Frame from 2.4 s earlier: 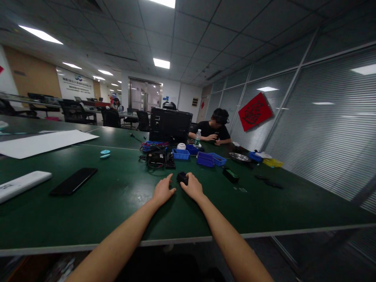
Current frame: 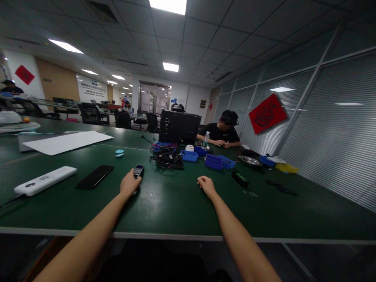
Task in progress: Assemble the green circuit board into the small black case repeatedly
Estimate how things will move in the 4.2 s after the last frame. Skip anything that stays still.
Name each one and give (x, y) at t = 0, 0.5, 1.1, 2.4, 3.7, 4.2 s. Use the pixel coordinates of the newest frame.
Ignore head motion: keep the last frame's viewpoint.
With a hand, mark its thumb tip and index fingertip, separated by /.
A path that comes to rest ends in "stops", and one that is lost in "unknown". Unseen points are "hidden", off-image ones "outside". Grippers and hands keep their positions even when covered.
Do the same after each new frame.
small black case: (139, 172) (170, 176) (190, 178) (210, 176) (214, 179) (215, 178)
left hand: (140, 177)/(134, 169) (172, 183)/(169, 175) (177, 184)/(177, 175) stops
right hand: (199, 179)/(198, 181) (199, 179)/(197, 181) (190, 182)/(192, 174) (210, 178)/(214, 175) (219, 178)/(219, 179) (215, 177)/(221, 180)

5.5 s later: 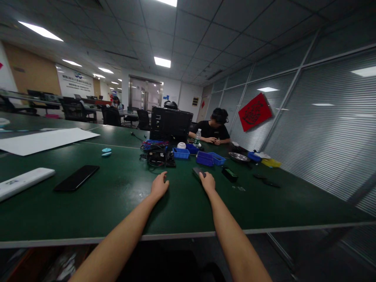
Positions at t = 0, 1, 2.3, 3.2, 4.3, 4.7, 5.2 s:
small black case: (199, 175) (187, 179) (182, 184) (179, 185) (178, 184) stops
green circuit board: (198, 173) (203, 173) (200, 169) (201, 173) (199, 175) (200, 174) (184, 170)
left hand: (167, 182)/(167, 172) (169, 180)/(168, 172) (177, 189)/(180, 180) (175, 184)/(176, 181) (174, 184)/(173, 183) (174, 186)/(174, 180) (173, 186)/(171, 172)
right hand: (201, 173)/(203, 174) (192, 173)/(191, 176) (198, 170)/(195, 173) (202, 175)/(205, 175) (206, 172)/(206, 177) (201, 177)/(205, 174) (190, 175)/(189, 168)

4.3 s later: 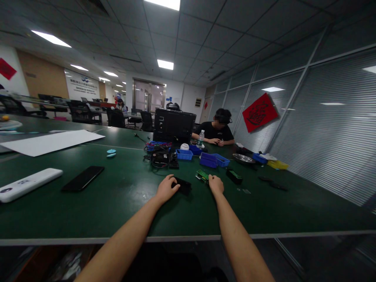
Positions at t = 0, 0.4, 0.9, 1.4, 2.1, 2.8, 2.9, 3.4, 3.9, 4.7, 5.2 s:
green circuit board: (203, 177) (204, 176) (188, 172) (184, 178) stops
left hand: (178, 186)/(177, 185) (178, 188)/(177, 182) (177, 188)/(175, 174) (177, 188)/(177, 177) (178, 188)/(175, 175) stops
right hand: (210, 174)/(210, 179) (205, 179)/(209, 176) (194, 177)/(193, 170) (189, 180)/(188, 173) (187, 180)/(186, 173) (186, 183)/(185, 173) (186, 182)/(185, 173) (187, 183)/(184, 176) (188, 182)/(185, 175) stops

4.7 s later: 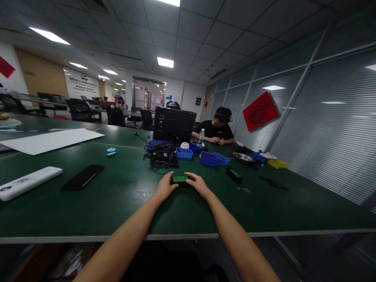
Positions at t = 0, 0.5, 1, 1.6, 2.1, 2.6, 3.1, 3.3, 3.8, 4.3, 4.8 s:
small black case: (181, 183) (183, 180) (209, 176) (201, 174) (193, 174) (190, 176) (175, 178) (174, 178) (166, 177) (142, 171) (136, 169)
green circuit board: (180, 179) (183, 177) (210, 173) (198, 174) hidden hidden hidden hidden hidden hidden hidden
left hand: (177, 186)/(174, 172) (175, 185)/(173, 171) (175, 185)/(174, 173) (175, 185)/(174, 173) (176, 185)/(175, 173) (175, 184)/(174, 173) (181, 186)/(180, 174) (179, 185)/(179, 178) (169, 185)/(171, 178) (147, 174)/(138, 164) (138, 172)/(128, 164)
right hand: (187, 180)/(185, 173) (187, 182)/(188, 173) (209, 173)/(213, 174) (201, 178)/(205, 170) (192, 180)/(193, 171) (196, 173)/(198, 168) (181, 181)/(177, 175) (184, 179)/(181, 178) (198, 176)/(195, 175) (199, 175)/(197, 174) (199, 176)/(196, 176)

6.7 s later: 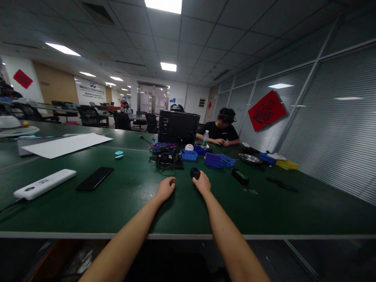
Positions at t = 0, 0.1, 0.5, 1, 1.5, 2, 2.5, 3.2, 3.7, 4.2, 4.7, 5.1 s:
small black case: (195, 174) (196, 174) (213, 169) (201, 175) (188, 181) (187, 182) (181, 182) (178, 182) (182, 185) stops
green circuit board: hidden hidden (210, 174) (210, 174) (210, 174) (210, 174) (209, 173) (208, 174) (203, 177) (200, 175) (185, 174) (183, 179)
left hand: (173, 185)/(175, 179) (173, 185)/(176, 179) (174, 186)/(176, 180) (174, 185)/(176, 181) (174, 185)/(176, 181) (174, 183)/(175, 176) (182, 191)/(181, 184) (181, 189)/(178, 184) stops
right hand: (194, 178)/(199, 172) (195, 178)/(201, 172) (212, 172)/(219, 170) unknown

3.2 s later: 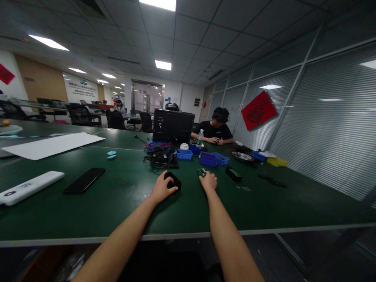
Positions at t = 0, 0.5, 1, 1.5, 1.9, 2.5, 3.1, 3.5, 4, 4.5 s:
small black case: (173, 181) (177, 184) (180, 187) (177, 184) (178, 185) (177, 184) (178, 183) (197, 174) (196, 174) (193, 175)
green circuit board: (202, 173) (198, 175) (195, 174) (179, 173) (178, 178) (176, 181) (178, 180) (197, 172) (196, 172) (190, 176)
right hand: (201, 176)/(206, 173) (203, 172)/(206, 174) (196, 176)/(200, 174) (186, 177)/(184, 170) (183, 180)/(182, 174) (182, 186)/(180, 175) (183, 186)/(183, 179) (197, 177)/(202, 173) (196, 178)/(201, 173) (192, 180)/(197, 174)

